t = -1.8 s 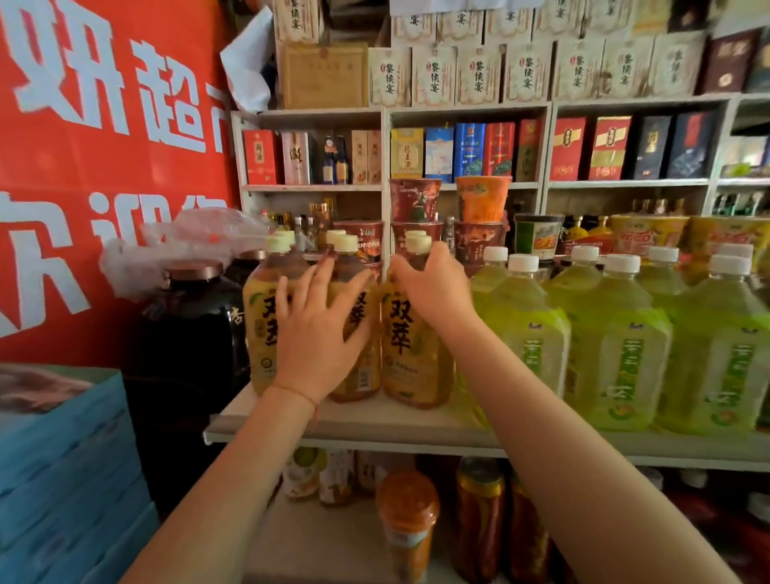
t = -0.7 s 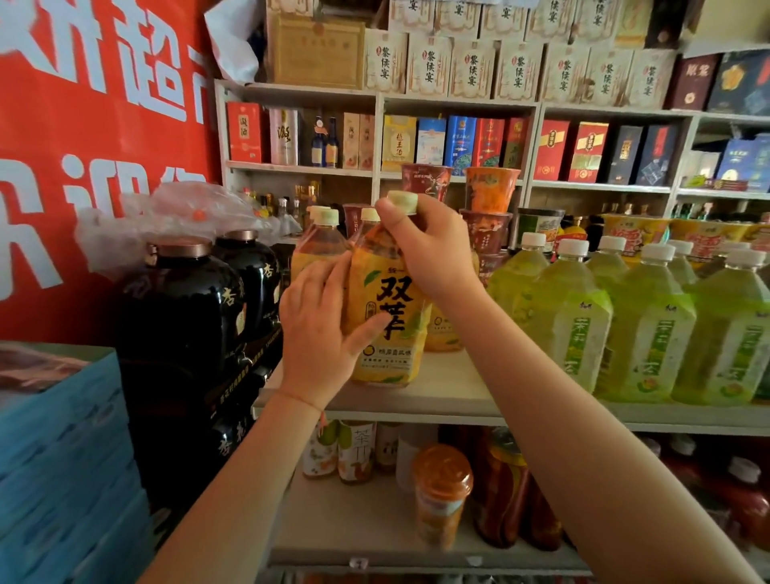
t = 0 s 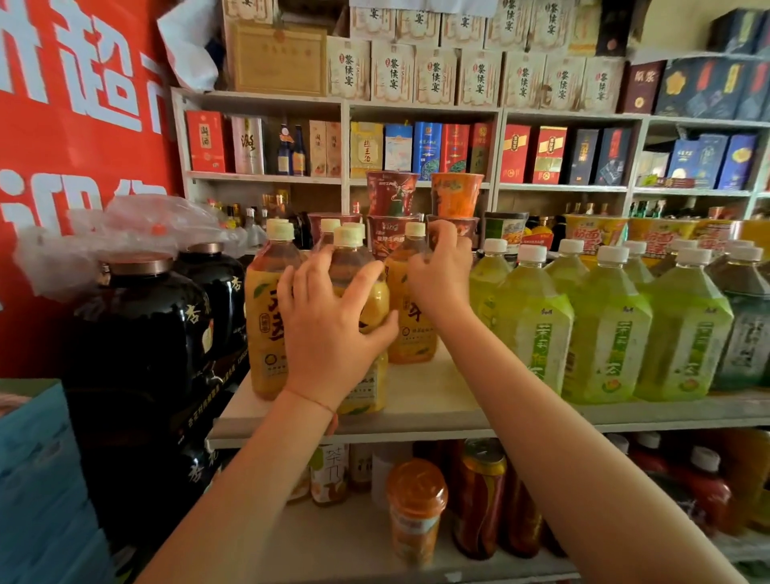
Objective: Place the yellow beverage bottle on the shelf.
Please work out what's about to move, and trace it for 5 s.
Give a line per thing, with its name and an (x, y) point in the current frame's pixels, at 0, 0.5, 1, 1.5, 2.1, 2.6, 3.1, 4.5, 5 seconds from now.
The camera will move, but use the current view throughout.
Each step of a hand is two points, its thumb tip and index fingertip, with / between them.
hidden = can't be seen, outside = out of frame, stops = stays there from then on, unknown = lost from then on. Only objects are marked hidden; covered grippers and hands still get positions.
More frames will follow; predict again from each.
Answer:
yellow tea bottle: (354, 325) (353, 326) (354, 326) (348, 325) (345, 308) (447, 299) (435, 316) (440, 322) (440, 322)
yellow tea bottle: (276, 313) (276, 313) (276, 313) (276, 313) (276, 313) (276, 313) (276, 313) (271, 317) (247, 317)
yellow tea bottle: (411, 295) (415, 297) (423, 315) (410, 293) stops
left hand: (389, 305)/(369, 263) (385, 303)/(366, 267) (386, 302)/(367, 266) (367, 352)/(308, 320) (341, 362)/(309, 321) (435, 346)/(402, 297) (422, 355)/(390, 308) (302, 331)/(240, 256) (262, 338)/(230, 250)
right hand: (421, 254)/(432, 224) (385, 283)/(399, 242) (391, 289)/(409, 240) (374, 302)/(394, 275) (297, 324)/(399, 268) (402, 305)/(492, 264) (397, 324)/(477, 284) (319, 286)/(365, 234) (303, 279)/(355, 237)

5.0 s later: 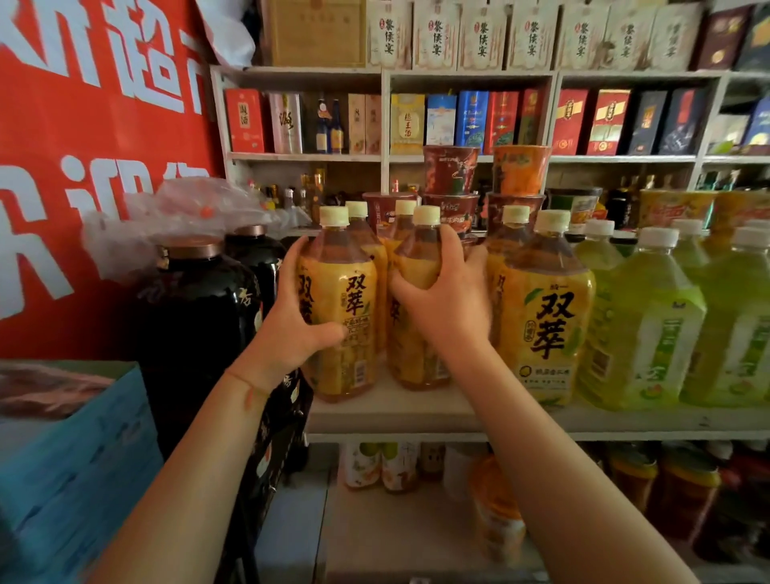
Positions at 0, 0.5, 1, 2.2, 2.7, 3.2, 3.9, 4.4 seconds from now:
yellow tea bottle: (422, 303) (403, 312) (405, 311) (389, 299) (353, 317) stops
yellow tea bottle: (338, 309) (335, 310) (321, 308) (341, 291) (336, 245) stops
yellow tea bottle: (397, 247) (397, 247) (397, 247) (397, 247) (397, 247) (397, 247) (416, 283) (427, 296)
left hand: (354, 332)/(314, 238) (352, 295)/(325, 245) (365, 280)/(285, 246) (351, 293)/(331, 252) (315, 261)/(355, 250) (357, 267)/(329, 231) (389, 295)/(343, 245) (394, 295)/(345, 244)
right hand: (391, 267)/(443, 221) (395, 250)/(418, 239) (378, 259)/(427, 222) (365, 240)/(406, 203) (342, 256)/(362, 229) (416, 251)/(417, 231) (385, 268)/(435, 236) (426, 286)/(457, 222)

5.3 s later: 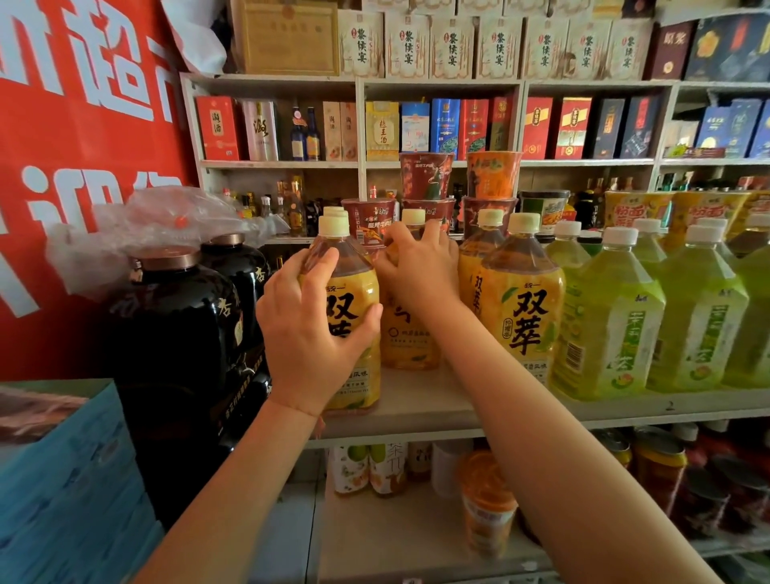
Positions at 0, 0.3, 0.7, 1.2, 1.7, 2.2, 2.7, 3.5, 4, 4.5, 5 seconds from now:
yellow tea bottle: (342, 319) (341, 320) (341, 320) (349, 318) (427, 313) (437, 312) stops
yellow tea bottle: (319, 251) (319, 251) (319, 251) (319, 251) (319, 251) (319, 251) (328, 302) (236, 324) (239, 340) (231, 349) (222, 363)
yellow tea bottle: (410, 295) (408, 294) (409, 295) (394, 261) stops
yellow tea bottle: hidden hidden hidden hidden hidden hidden (312, 247) (336, 282) (338, 292) (337, 297) (344, 294)
left hand: (374, 297)/(328, 250) (373, 298)/(327, 250) (373, 302)/(329, 250) (382, 363)/(324, 323) (430, 366)/(385, 298) (334, 308)/(303, 281) (337, 324)/(323, 305) (260, 306)/(247, 307) (264, 326)/(244, 323) (259, 335)/(239, 329) (246, 352)/(231, 342)
right hand: (383, 250)/(391, 237) (381, 241)/(391, 236) (397, 247)/(397, 252) (348, 269)/(367, 233) (392, 284)/(407, 241) (383, 266)/(382, 231) (301, 269)/(351, 223) (304, 262)/(359, 227) (308, 276)/(355, 229) (354, 272)/(351, 229) (299, 275)/(323, 246)

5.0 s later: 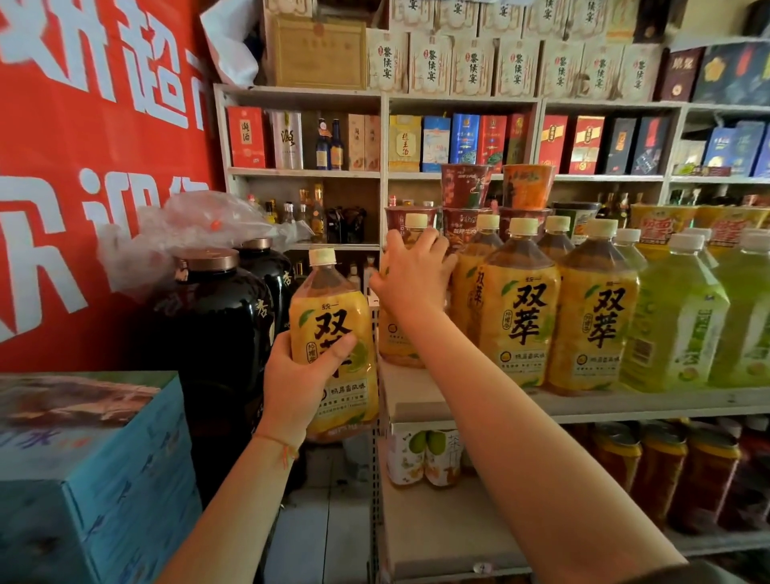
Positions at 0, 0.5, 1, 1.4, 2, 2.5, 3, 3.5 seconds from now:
yellow tea bottle: (593, 313) (593, 313) (593, 313) (593, 313) (593, 313) (587, 309) (572, 311) (557, 313)
yellow tea bottle: (333, 349) (338, 316) (426, 307) (423, 311) (430, 313) (443, 310) (470, 316) (470, 316)
yellow tea bottle: (410, 294) (410, 294) (401, 269) (394, 249) stops
left hand: (355, 339)/(323, 333) (358, 310)/(329, 297) (444, 320)/(415, 297) (440, 304)/(417, 263) (445, 307)/(411, 270) (508, 297)/(488, 237) (578, 274)/(534, 258) (570, 265)/(522, 270)
right hand: (377, 274)/(399, 248) (381, 271)/(393, 242) (412, 238)/(427, 240) (394, 274)/(449, 230) (400, 280)/(453, 233) (568, 248)/(590, 223) (642, 275)/(598, 273) (638, 281)/(573, 295)

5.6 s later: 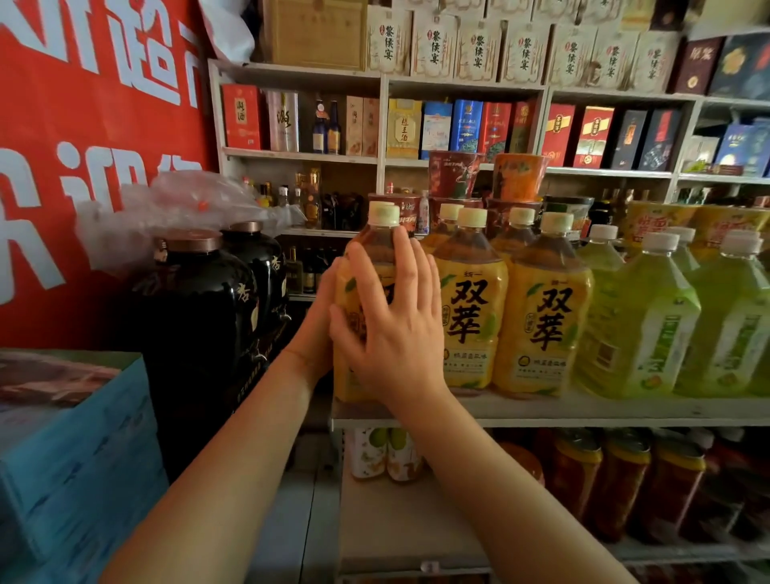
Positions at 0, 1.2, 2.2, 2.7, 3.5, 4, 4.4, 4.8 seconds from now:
yellow tea bottle: (544, 311) (576, 312) (579, 316) (583, 315) (595, 316) (588, 313) stops
left hand: (346, 269)/(387, 261) (513, 306)/(469, 204) (578, 340)/(509, 266) (568, 206)/(575, 229) (613, 226)/(591, 247) (495, 234)/(476, 195) (489, 218)/(476, 205) (468, 290)/(439, 266)
right hand: (341, 297)/(364, 246) (498, 234)/(496, 254) (551, 222)/(569, 239) (558, 232)/(564, 232) (569, 234)/(576, 236) (522, 263)/(490, 260) (524, 262)/(487, 262) (512, 289)/(478, 290)

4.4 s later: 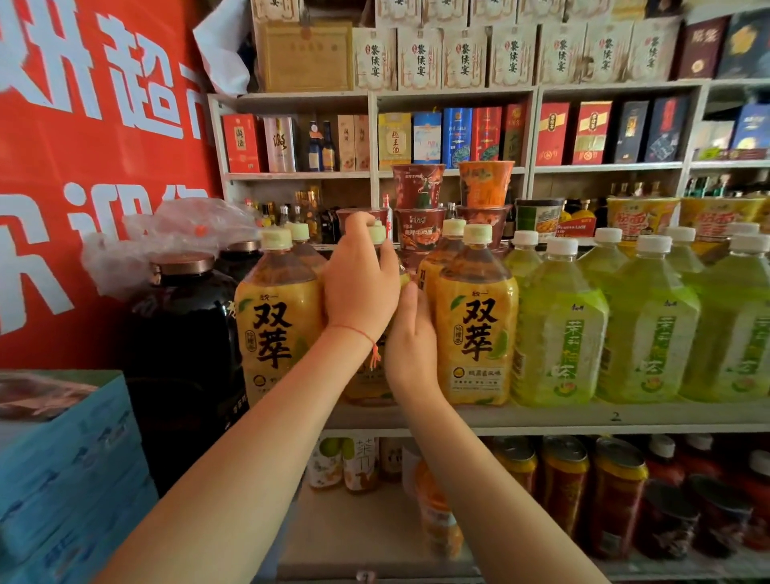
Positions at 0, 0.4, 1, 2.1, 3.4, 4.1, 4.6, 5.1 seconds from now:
yellow tea bottle: (371, 320) (378, 314) (382, 315) (384, 314) (387, 321) (387, 323) (378, 323) (375, 323)
left hand: (386, 235)/(374, 223) (368, 304)/(350, 282) (347, 291)/(371, 292) (340, 298)/(365, 301) (379, 299)/(379, 299) (219, 291)/(238, 290) (257, 291)/(293, 312) (245, 293)/(272, 312)
right hand: (411, 276)/(400, 276) (418, 301)/(395, 303) (418, 301)/(410, 295) (419, 292)/(420, 287) (413, 301)/(410, 299) (429, 297)/(412, 309) (414, 295)/(393, 309) (407, 302)/(387, 315)

